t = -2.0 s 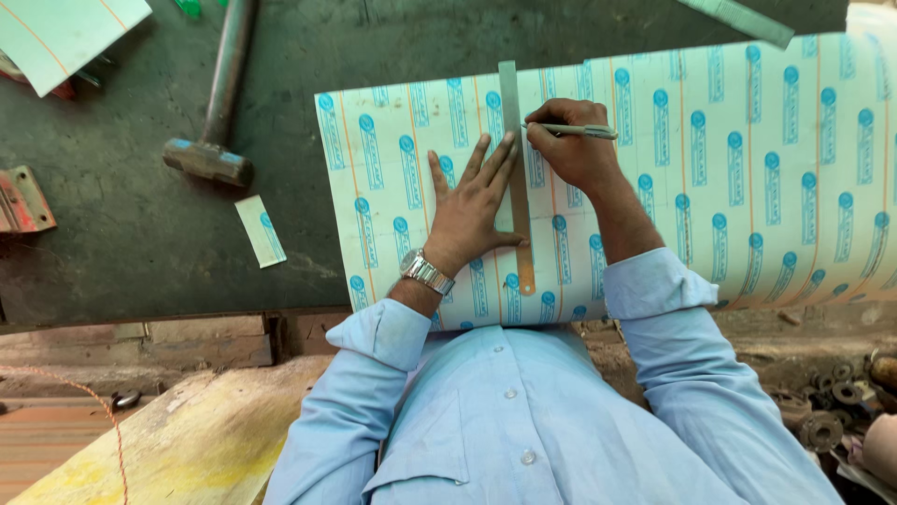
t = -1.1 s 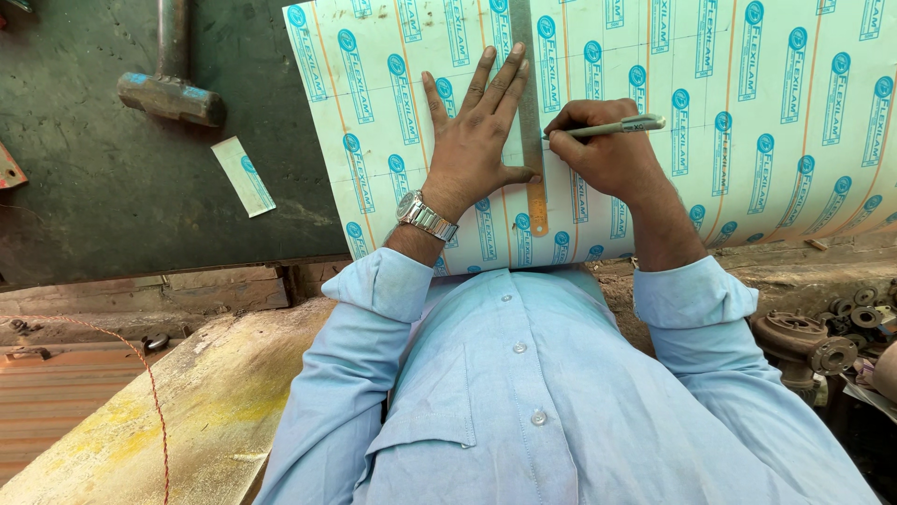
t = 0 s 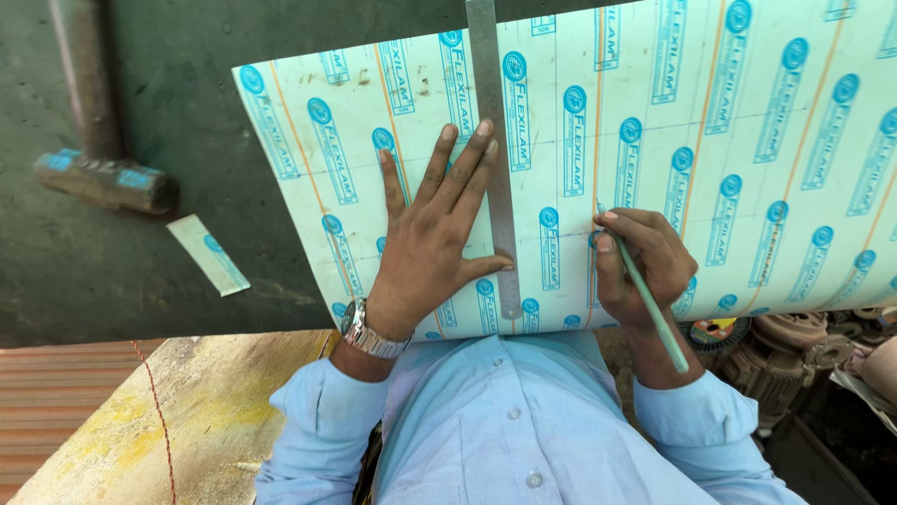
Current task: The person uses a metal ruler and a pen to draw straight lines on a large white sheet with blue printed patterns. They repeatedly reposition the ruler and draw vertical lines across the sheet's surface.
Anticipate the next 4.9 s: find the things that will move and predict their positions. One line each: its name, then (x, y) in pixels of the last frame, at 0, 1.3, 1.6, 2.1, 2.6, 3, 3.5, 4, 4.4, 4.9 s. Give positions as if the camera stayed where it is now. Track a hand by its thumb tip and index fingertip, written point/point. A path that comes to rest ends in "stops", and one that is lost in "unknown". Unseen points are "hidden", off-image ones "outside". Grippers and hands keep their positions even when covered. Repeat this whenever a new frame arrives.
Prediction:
grey-green pen: (642, 289) (583, 311) (571, 305) (568, 304) (565, 303) (563, 306) (562, 300) stops
short steel ruler: (496, 157) (506, 218) (509, 218) (514, 216) (513, 216) (508, 199) (506, 180) stops
left hand: (513, 282)/(494, 148) (510, 260)/(486, 174) (512, 253)/(488, 181) (508, 246)/(486, 178) (509, 245)/(487, 178) (509, 260)/(495, 146) (513, 270)/(501, 146) stops
right hand: (603, 228)/(608, 214) (542, 264)/(550, 253) (530, 252)/(540, 254) (532, 253)/(540, 254) (529, 251)/(537, 253) stops

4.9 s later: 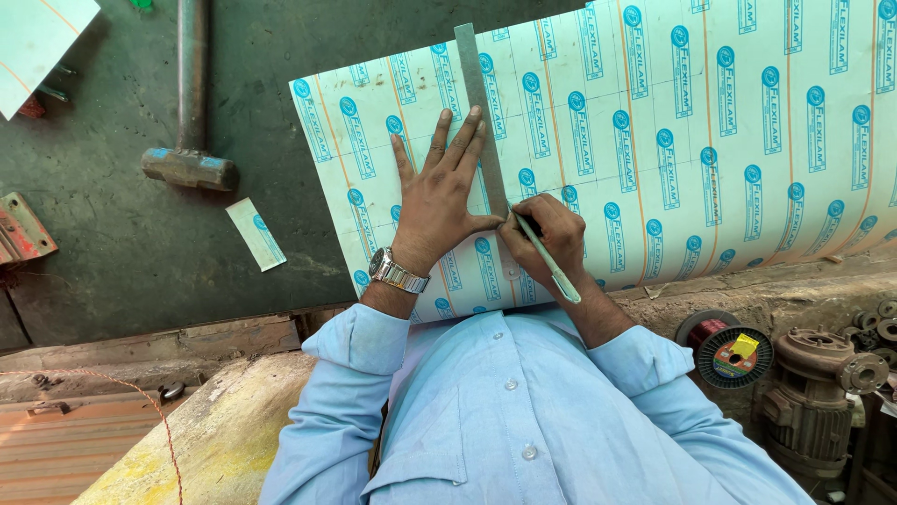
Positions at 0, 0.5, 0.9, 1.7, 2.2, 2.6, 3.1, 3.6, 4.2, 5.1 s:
grey-green pen: (544, 252) (543, 253) (544, 253) (542, 253) (548, 250) (543, 252) (546, 250) (546, 241) (529, 97) (544, 65)
right hand: (511, 213)/(518, 214) (510, 213)/(517, 214) (511, 213)/(518, 214) (510, 215)/(517, 214) (515, 212)/(520, 211) (511, 213)/(517, 211) (513, 212)/(519, 210) (512, 210)/(519, 207) (492, 77)/(495, 67) (506, 38)/(505, 33)

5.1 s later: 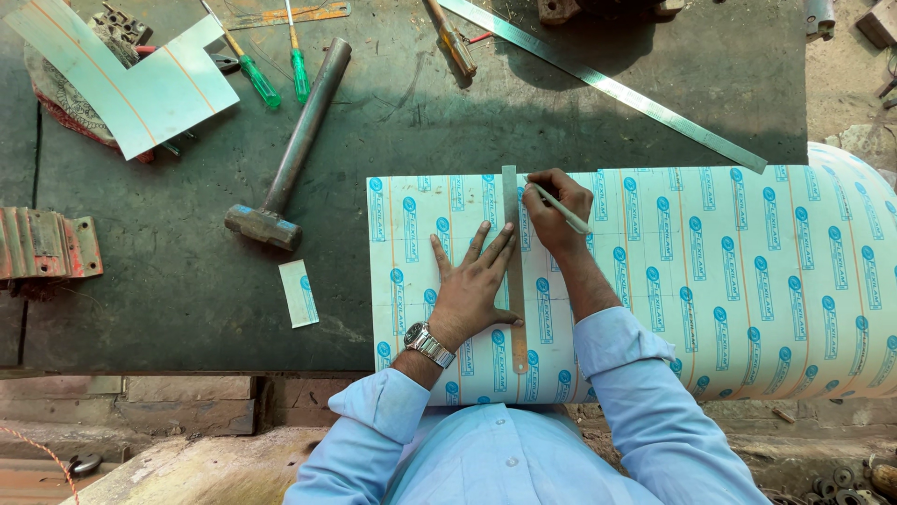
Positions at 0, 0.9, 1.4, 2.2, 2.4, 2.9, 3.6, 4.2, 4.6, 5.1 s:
grey-green pen: (558, 206) (553, 208) (557, 199) (569, 255) (569, 267) (571, 265) (569, 245) (597, 225) (589, 332) (587, 333)
short steel ruler: (514, 269) (516, 268) (517, 267) (513, 260) (512, 260) (512, 258) (514, 257) (512, 249) (490, 253) (472, 256)
left hand: (517, 334)/(513, 240) (517, 333)/(514, 238) (518, 334)/(515, 239) (513, 321)/(512, 232) (512, 320)/(511, 231) (513, 320)/(513, 230) (513, 321)/(514, 231) (514, 321)/(512, 229) (493, 325)/(488, 233) (478, 331)/(470, 235)
right hand: (532, 183)/(531, 180) (527, 189)/(531, 187) (531, 186)/(533, 187) (532, 271)/(535, 270) (533, 284)/(535, 281) (534, 279)/(534, 277) (534, 255)/(537, 254) (571, 198)/(566, 190) (572, 298)/(571, 288) (568, 300)/(568, 290)

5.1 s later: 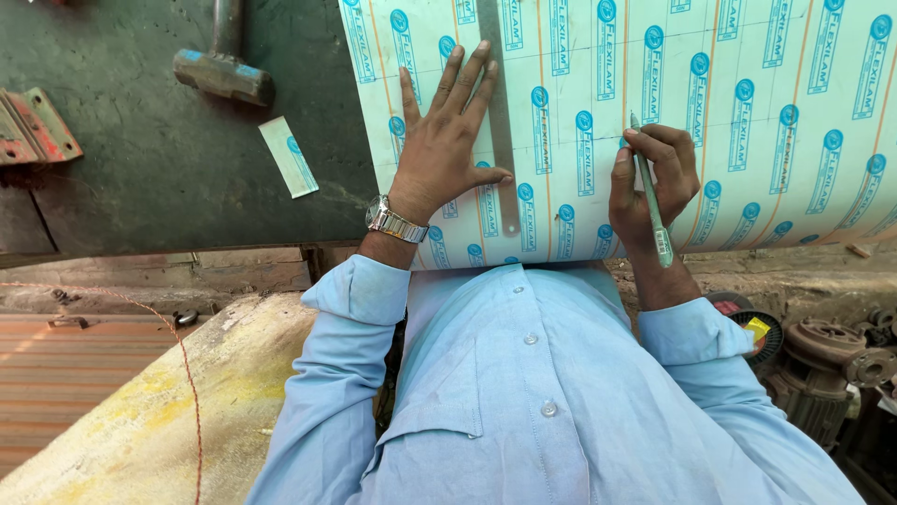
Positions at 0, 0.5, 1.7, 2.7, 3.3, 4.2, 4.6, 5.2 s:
grey-green pen: (650, 192) (632, 199) (599, 205) stops
short steel ruler: (498, 98) (541, 101) (550, 110) (547, 97) stops
left hand: (508, 197)/(494, 67) (546, 199)/(541, 58) (552, 181)/(547, 49) stops
right hand: (627, 148)/(628, 134) (611, 152)/(611, 135) (565, 158)/(573, 155) stops

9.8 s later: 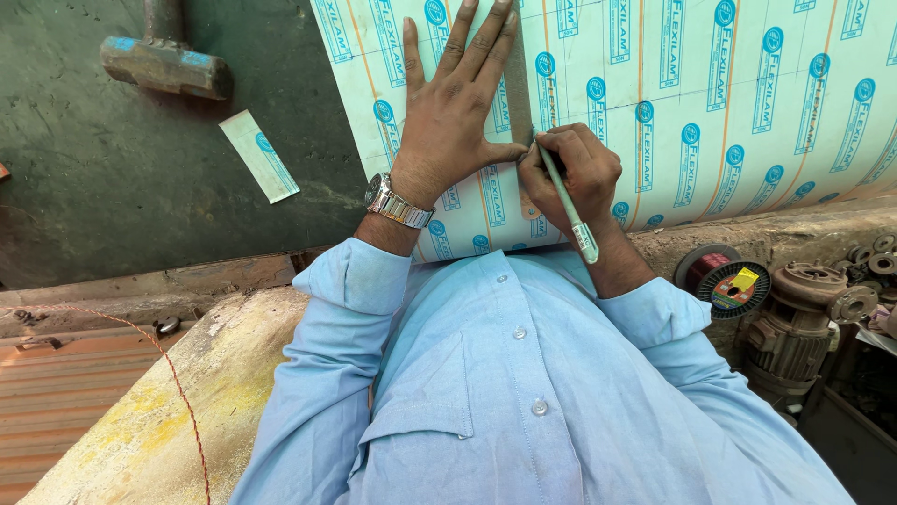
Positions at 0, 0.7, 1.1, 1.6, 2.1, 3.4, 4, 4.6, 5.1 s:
grey-green pen: (565, 195) (567, 184) (560, 54) outside outside outside outside (574, 19) (600, 40)
right hand: (534, 143)/(542, 140) (534, 134)/(540, 130) (523, 13)/(531, 5) outside outside outside outside (536, 59)/(535, 61) (538, 81)/(540, 82)

